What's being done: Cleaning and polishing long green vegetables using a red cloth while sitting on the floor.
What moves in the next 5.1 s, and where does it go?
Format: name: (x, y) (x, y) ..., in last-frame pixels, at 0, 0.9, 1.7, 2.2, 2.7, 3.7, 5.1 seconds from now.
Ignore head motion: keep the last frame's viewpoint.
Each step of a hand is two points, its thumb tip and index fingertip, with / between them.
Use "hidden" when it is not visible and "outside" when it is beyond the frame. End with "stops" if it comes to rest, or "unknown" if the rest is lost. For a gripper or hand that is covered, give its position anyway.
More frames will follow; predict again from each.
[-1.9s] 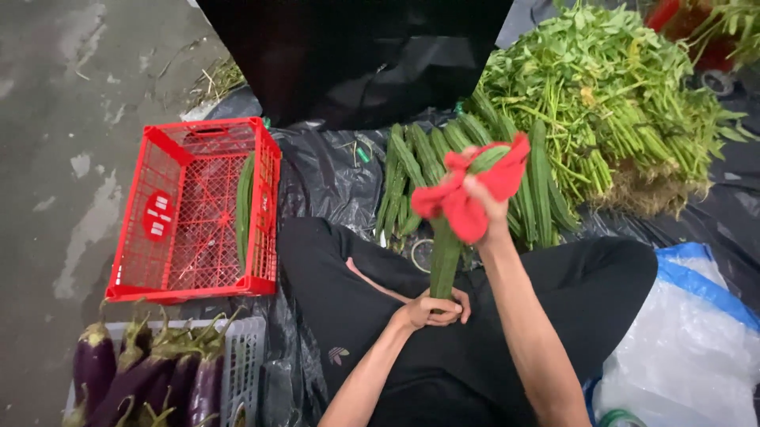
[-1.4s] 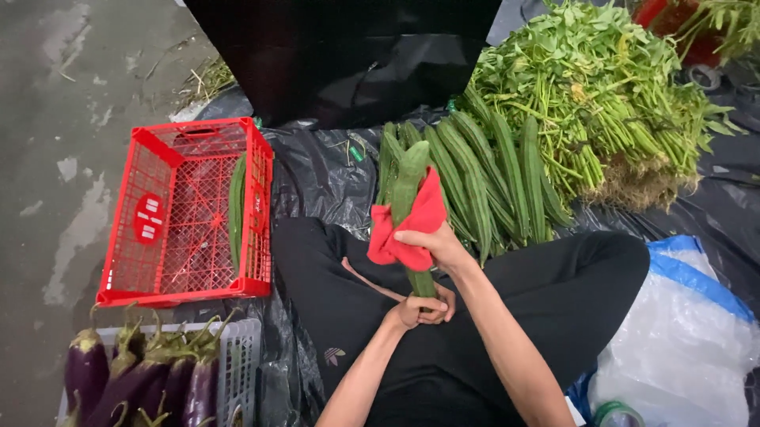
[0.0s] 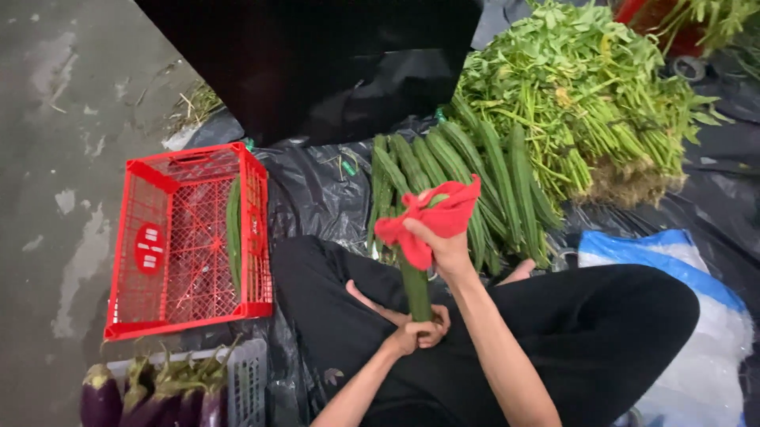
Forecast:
red cloth: (430, 221) (457, 205) (403, 226) (410, 226) (421, 218) (434, 204) (433, 209)
long green ridged gourd: (416, 273) (449, 291) (403, 307) (390, 289) (408, 275) (434, 284) (426, 282)
left hand: (435, 330)/(442, 329) (460, 337)/(459, 342) (423, 367)/(419, 376) (395, 334)/(400, 339) (412, 314)/(409, 321) (331, 261)/(334, 250) (250, 267)/(252, 253)
right hand: (409, 227)/(421, 202) (470, 195)/(461, 189) (411, 218)/(410, 209) (410, 221)/(407, 218) (417, 206)/(418, 213) (433, 178)/(435, 179) (425, 184)/(441, 190)

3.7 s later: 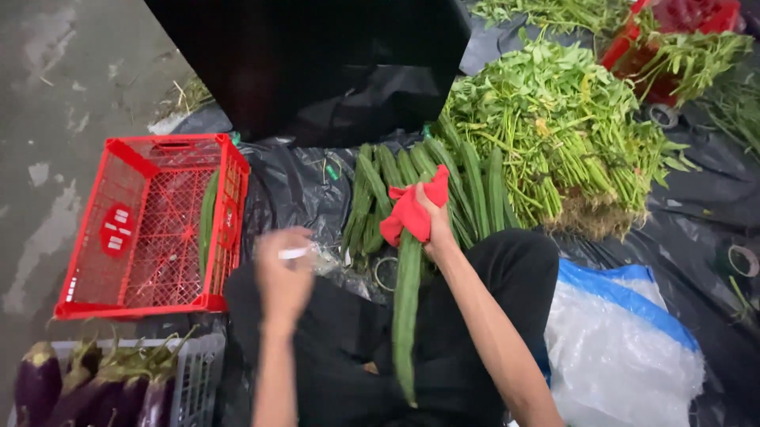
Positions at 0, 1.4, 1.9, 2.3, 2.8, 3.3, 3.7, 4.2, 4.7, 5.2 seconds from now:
red cloth: (414, 209) (411, 212) (407, 207) (414, 205) (392, 214) (414, 224) (442, 235) (399, 218) (371, 217) (396, 190)
long green ridged gourd: (407, 287) (397, 283) (393, 276) (397, 271) (389, 274) (399, 284) (406, 295) (396, 283) (388, 280) (396, 273)
left hand: (307, 254)/(310, 243) (228, 255)/(233, 240) (357, 246)/(345, 232) (407, 295)/(405, 292) (401, 291)/(394, 291) (409, 309)/(409, 291) (399, 341)/(400, 327) (409, 313)/(407, 303) (406, 301)/(405, 292) (407, 311)/(413, 292)
right hand: (416, 183)/(418, 184) (405, 187)/(420, 195) (397, 184)/(413, 189) (397, 184)/(412, 191) (407, 190)/(419, 165) (406, 191)/(418, 205) (448, 208)/(423, 216) (420, 187)/(406, 191) (373, 242)/(371, 188) (400, 197)/(401, 185)

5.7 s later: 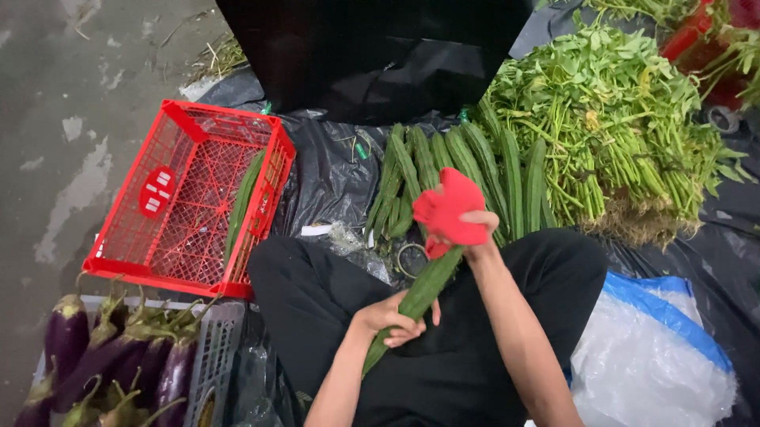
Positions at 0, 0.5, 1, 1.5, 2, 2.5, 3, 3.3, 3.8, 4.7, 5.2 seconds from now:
red cloth: (450, 211) (429, 181) (424, 189) (437, 190) (434, 183) (412, 195) (456, 230) (445, 195) (450, 190) (424, 209) (487, 187)
long green ridged gourd: (427, 285) (421, 265) (422, 267) (424, 270) (423, 261) (417, 270) (436, 299) (433, 272) (430, 268) (415, 276) (451, 241)
left hand: (420, 333)/(418, 329) (425, 308)/(438, 288) (422, 314)/(436, 300) (431, 306)/(433, 298) (427, 303)/(430, 293) (423, 314)/(435, 297) (413, 346)/(427, 341) (438, 317)/(437, 308) (432, 308)/(431, 300) (417, 315)/(430, 300) (441, 282)/(412, 264)
right hand: (431, 213)/(433, 193) (418, 186)/(428, 184) (417, 201)/(427, 185) (424, 200)/(437, 190) (444, 177)/(439, 201) (409, 204)/(416, 193) (444, 212)/(434, 194) (439, 197)/(443, 187) (444, 180)/(450, 196) (422, 215)/(417, 208) (506, 178)/(479, 176)

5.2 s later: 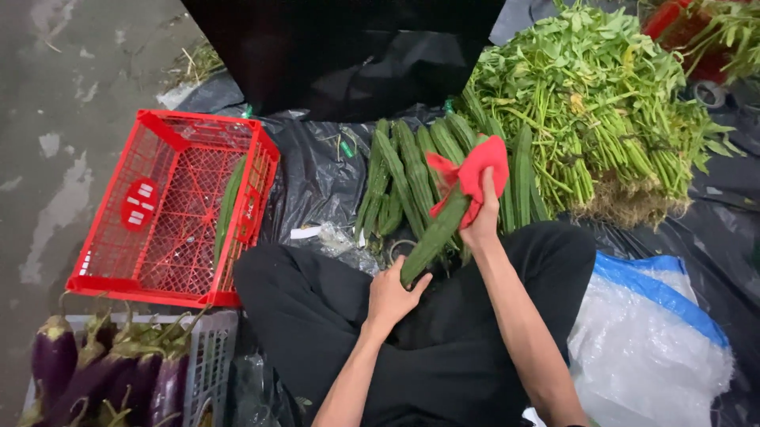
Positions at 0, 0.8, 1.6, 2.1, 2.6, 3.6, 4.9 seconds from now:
red cloth: (473, 176) (409, 208) (405, 226) (376, 213) (418, 181) (414, 198) (365, 247)
long green ridged gourd: (439, 232) (397, 212) (413, 216) (383, 217) (404, 231) (411, 233) (370, 233)
left hand: (431, 275)/(402, 257) (411, 270)/(401, 285) (419, 288)/(411, 290) (400, 272)/(399, 286) (412, 286)/(405, 296) (422, 289)/(402, 299) (407, 297)/(392, 305)
right hand: (491, 166)/(465, 165) (427, 204)/(416, 183) (392, 212)/(403, 196) (354, 243)/(382, 198) (428, 183)/(427, 182) (401, 199)/(412, 207) (371, 276)/(368, 252)

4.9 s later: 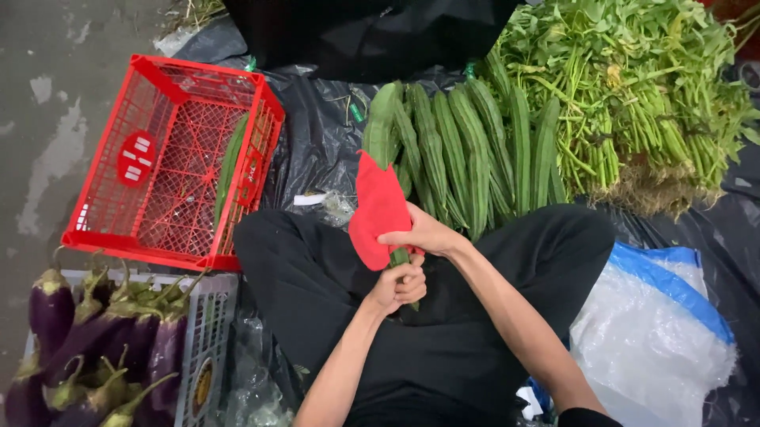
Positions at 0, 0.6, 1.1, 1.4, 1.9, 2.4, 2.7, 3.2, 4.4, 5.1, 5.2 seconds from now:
red cloth: (379, 213) (466, 160) (453, 161) (411, 183) (410, 193) (465, 166) (424, 187) (452, 169) (472, 166) (391, 221) (389, 220)
long green ridged gourd: (385, 199) (442, 221) (430, 222) (413, 207) (413, 196) (439, 218) (426, 197) (445, 190) (452, 199) (402, 174) (397, 168)
left hand: (419, 268)/(404, 276) (441, 287)/(424, 286) (432, 286)/(415, 287) (429, 273)/(411, 279) (421, 267)/(406, 272) (431, 263)/(420, 272) (425, 260)/(418, 271) (427, 241)/(414, 247) (421, 257)/(416, 263) (418, 264)/(408, 270) (424, 268)/(413, 271)
right hand: (383, 245)/(382, 219) (480, 150)/(477, 145) (457, 156)/(460, 152) (411, 182)/(407, 182) (406, 191)/(416, 174) (478, 155)/(474, 152) (423, 197)/(427, 180) (442, 173)/(452, 162) (477, 159)/(478, 154) (384, 245)/(386, 208) (384, 244)/(384, 214)

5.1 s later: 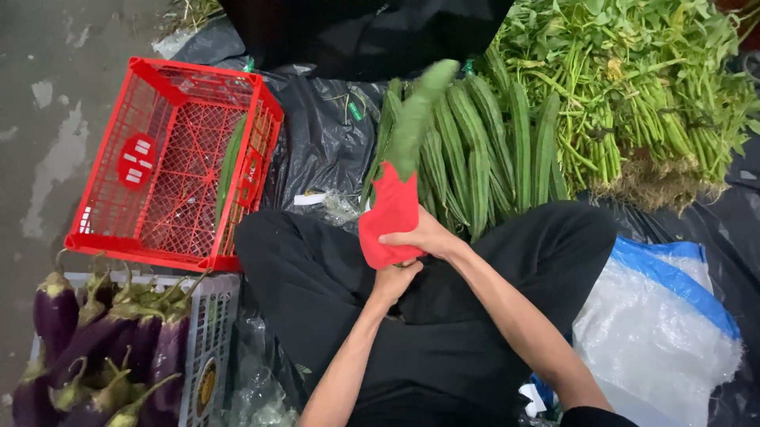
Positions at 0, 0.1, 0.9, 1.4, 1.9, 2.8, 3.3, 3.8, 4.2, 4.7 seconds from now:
red cloth: (389, 219) (388, 219) (458, 177) (528, 155) (434, 177) (460, 167) (481, 147) (505, 157) (512, 149) (504, 154)
long green ridged gourd: (400, 172) (395, 166) (426, 230) (440, 217) (418, 197) (428, 218) (433, 211) (447, 219) (450, 220) (449, 229)
left hand: (417, 263)/(407, 269) (423, 266)/(413, 270) (421, 274)/(431, 260) (400, 289)/(411, 269) (400, 283)/(416, 256) (431, 264)/(421, 266) (423, 273)/(413, 275) (432, 278)/(424, 278) (435, 285)/(424, 287) (435, 288)/(428, 288)
right hand: (383, 244)/(385, 207) (383, 243)/(382, 212) (459, 162)/(449, 167) (542, 131)/(565, 114) (436, 185)/(417, 165) (446, 164)/(456, 162) (477, 141)/(464, 135) (530, 150)/(483, 158) (518, 137)/(500, 152) (533, 136)/(501, 167)

